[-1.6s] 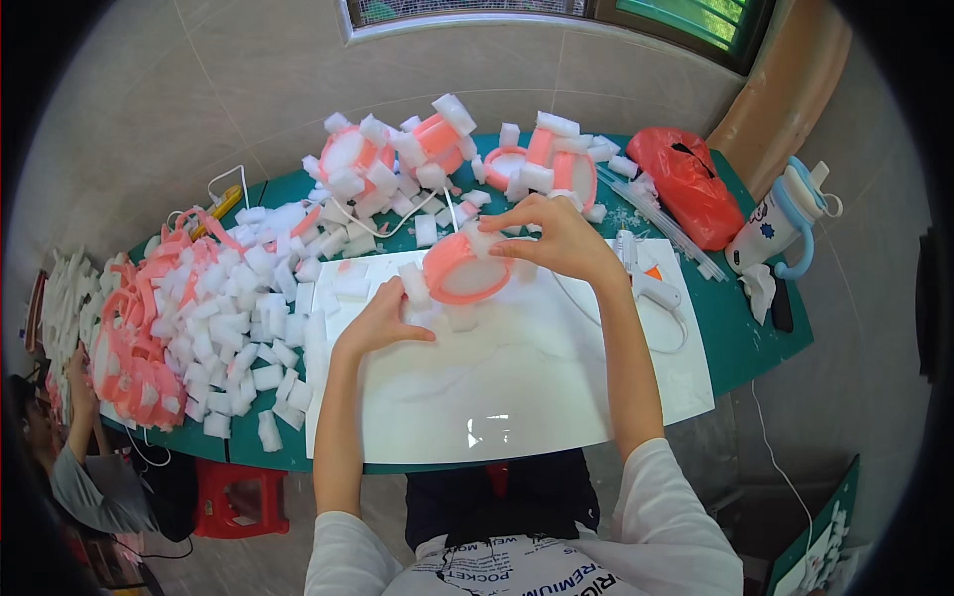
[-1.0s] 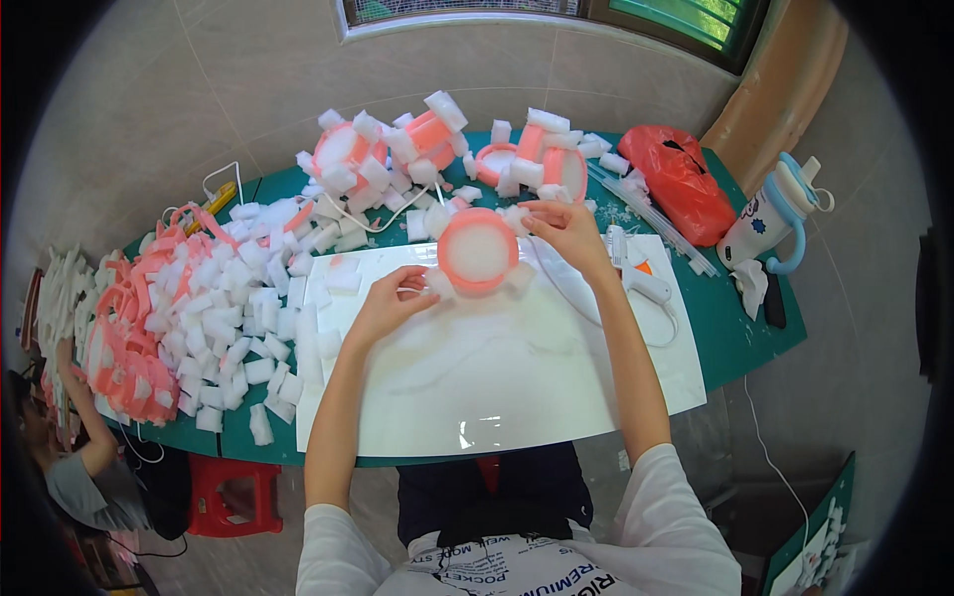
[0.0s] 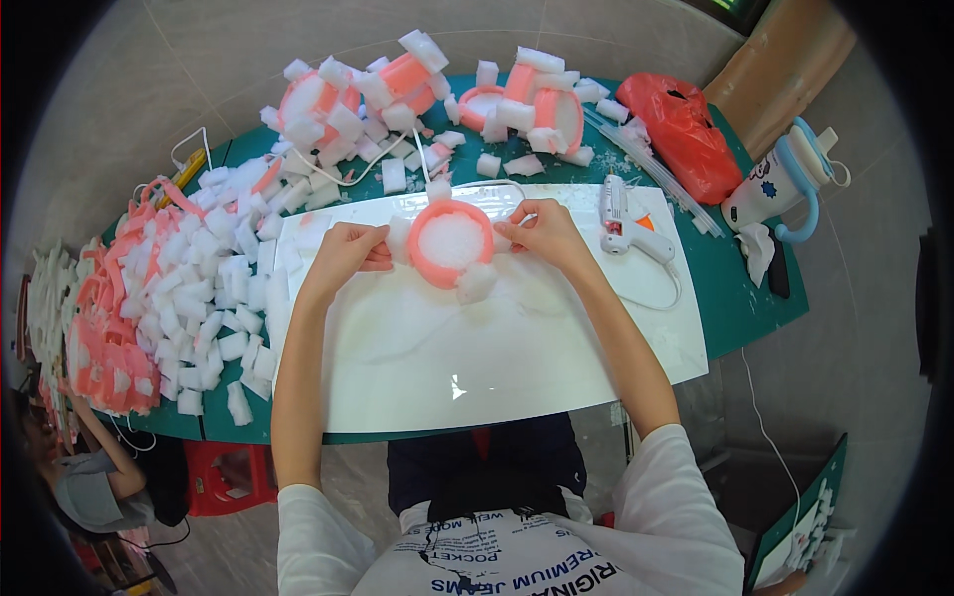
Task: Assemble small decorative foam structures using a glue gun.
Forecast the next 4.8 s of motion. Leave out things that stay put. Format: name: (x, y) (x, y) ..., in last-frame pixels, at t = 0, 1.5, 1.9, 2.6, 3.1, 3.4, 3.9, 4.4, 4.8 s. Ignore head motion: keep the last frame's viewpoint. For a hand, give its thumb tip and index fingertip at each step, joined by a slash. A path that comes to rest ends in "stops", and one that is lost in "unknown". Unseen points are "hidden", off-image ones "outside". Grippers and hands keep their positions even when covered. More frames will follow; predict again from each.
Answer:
pink foam ring with white blocks: (450, 243) (453, 272) (458, 275) (448, 280) (457, 275) (447, 289) (450, 289) (456, 282) (457, 284)
left hand: (385, 226)/(389, 247) (404, 257)/(391, 260) (397, 248)/(395, 259) (377, 254)/(381, 266) (385, 247)/(386, 265) (383, 241)/(385, 260) (384, 246)/(385, 264) (423, 282)/(393, 210) (431, 361)/(416, 229)
right hand: (495, 228)/(512, 232) (510, 290)/(524, 283) (522, 298)/(534, 283) (506, 304)/(524, 288) (512, 300)/(532, 285) (511, 335)/(521, 309) (501, 326)/(515, 305) (513, 338)/(520, 302) (520, 330)/(516, 306)

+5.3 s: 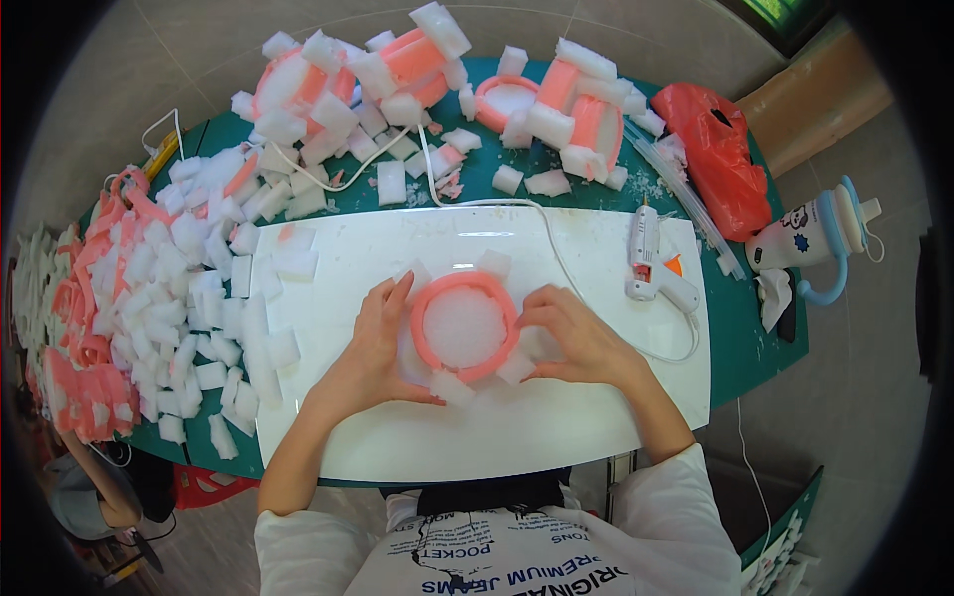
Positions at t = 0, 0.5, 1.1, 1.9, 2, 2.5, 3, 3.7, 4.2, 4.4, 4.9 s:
pink foam ring with white blocks: (464, 326) (468, 326) (467, 328) (467, 326) (467, 326) (468, 328) (470, 324) (467, 318) (455, 309) (449, 305) (435, 313)
left hand: (438, 406)/(407, 273) (435, 396)/(406, 267) (437, 400)/(404, 272) (434, 387)/(402, 274) (434, 387)/(403, 274) (432, 391)/(402, 274) (436, 390)/(403, 273) (435, 380)/(402, 265) (441, 375)/(411, 263) (439, 371)/(405, 263) (437, 368)/(404, 268)
right hand: (528, 374)/(519, 325) (518, 381)/(531, 243) (520, 377)/(516, 259) (518, 366)/(519, 263) (518, 362)/(519, 263) (520, 391)/(522, 259) (513, 389)/(524, 259) (509, 389)/(521, 253) (506, 387)/(518, 254) (501, 382)/(520, 256) (497, 382)/(516, 257)

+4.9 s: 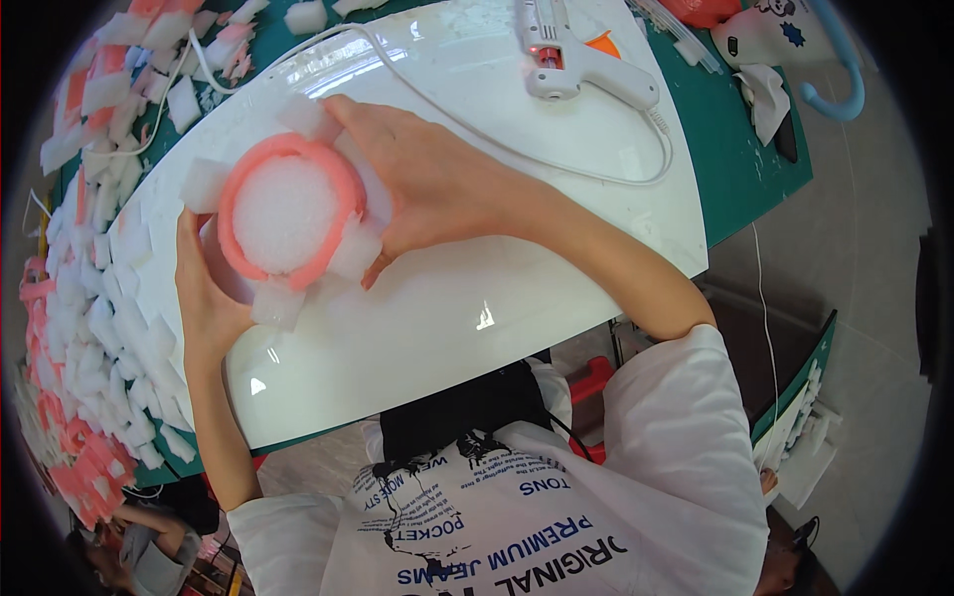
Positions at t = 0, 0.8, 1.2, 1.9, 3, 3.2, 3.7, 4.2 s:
pink foam ring with white blocks: (289, 212) (303, 211) (317, 200) (318, 199) (307, 201) stops
left hand: (301, 282)/(217, 186) (310, 289)/(216, 183) (312, 297)/(220, 180) (312, 293)/(218, 178) (274, 334)/(196, 182) (108, 342)/(80, 239) (479, 428)/(492, 391) (464, 440)/(474, 428)
right hand: (376, 274)/(335, 99) (386, 267)/(342, 109) (522, 411)/(481, 314) (515, 443)/(504, 391) (517, 441)/(499, 402) (517, 445)/(500, 404) (526, 440)/(503, 403) (501, 406)/(500, 374)

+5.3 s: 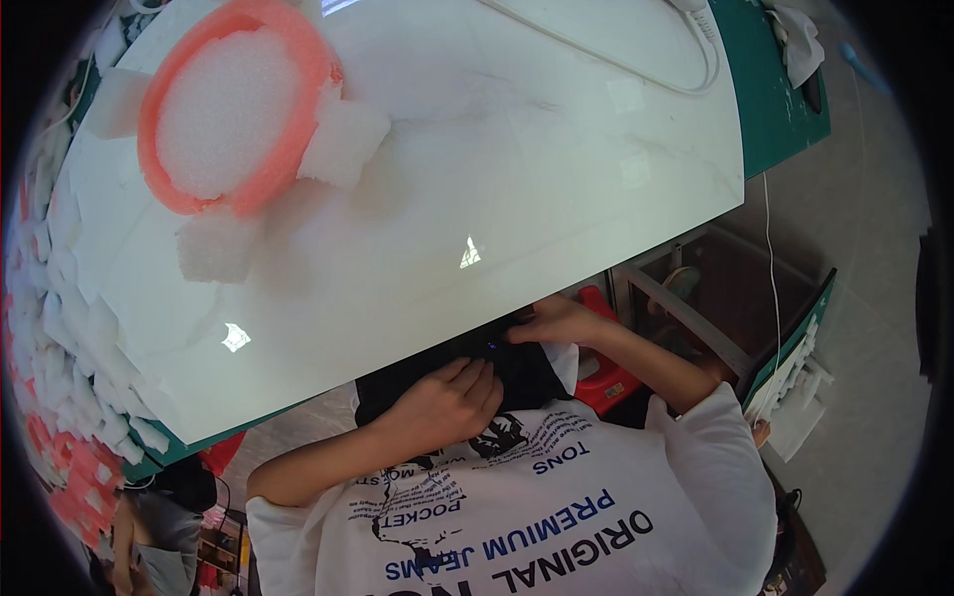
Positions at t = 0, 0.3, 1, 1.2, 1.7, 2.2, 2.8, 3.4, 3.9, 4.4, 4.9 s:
pink foam ring with white blocks: (237, 109) (237, 109) (237, 109) (237, 109) (237, 109) (237, 109) (237, 109) (261, 99) stops
left hand: (471, 402)/(486, 382) (481, 396)/(496, 372) (503, 408)/(510, 376) (505, 410)/(511, 378) (492, 413)/(503, 388) (490, 395)/(505, 371) unknown
right hand: (505, 344)/(485, 307) (502, 337)/(483, 298) (506, 343)/(486, 299) (507, 345)/(488, 296) (502, 349)/(484, 299) (502, 336)/(488, 305) (543, 248)/outside (433, 148)/outside (394, 119)/outside (398, 107)/outside (404, 118)/outside

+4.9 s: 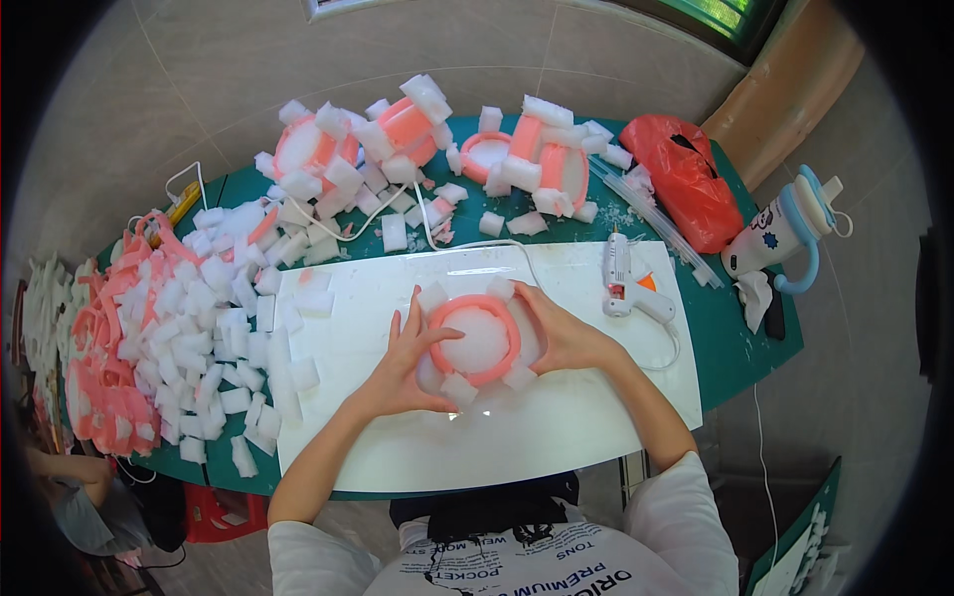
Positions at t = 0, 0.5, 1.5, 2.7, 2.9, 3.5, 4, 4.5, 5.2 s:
left hand: (457, 415)/(459, 333) (462, 400)/(448, 324) (457, 421)/(428, 299) (457, 402)/(412, 288) (455, 402)/(419, 292) (458, 401)/(421, 301) (457, 399)/(420, 302) (459, 397)/(423, 302) (461, 398)/(428, 299)
right hand: (528, 375)/(512, 284) (529, 375)/(511, 284) (524, 396)/(510, 284) (518, 390)/(506, 280) (517, 392)/(503, 286) (513, 387)/(505, 286) stops

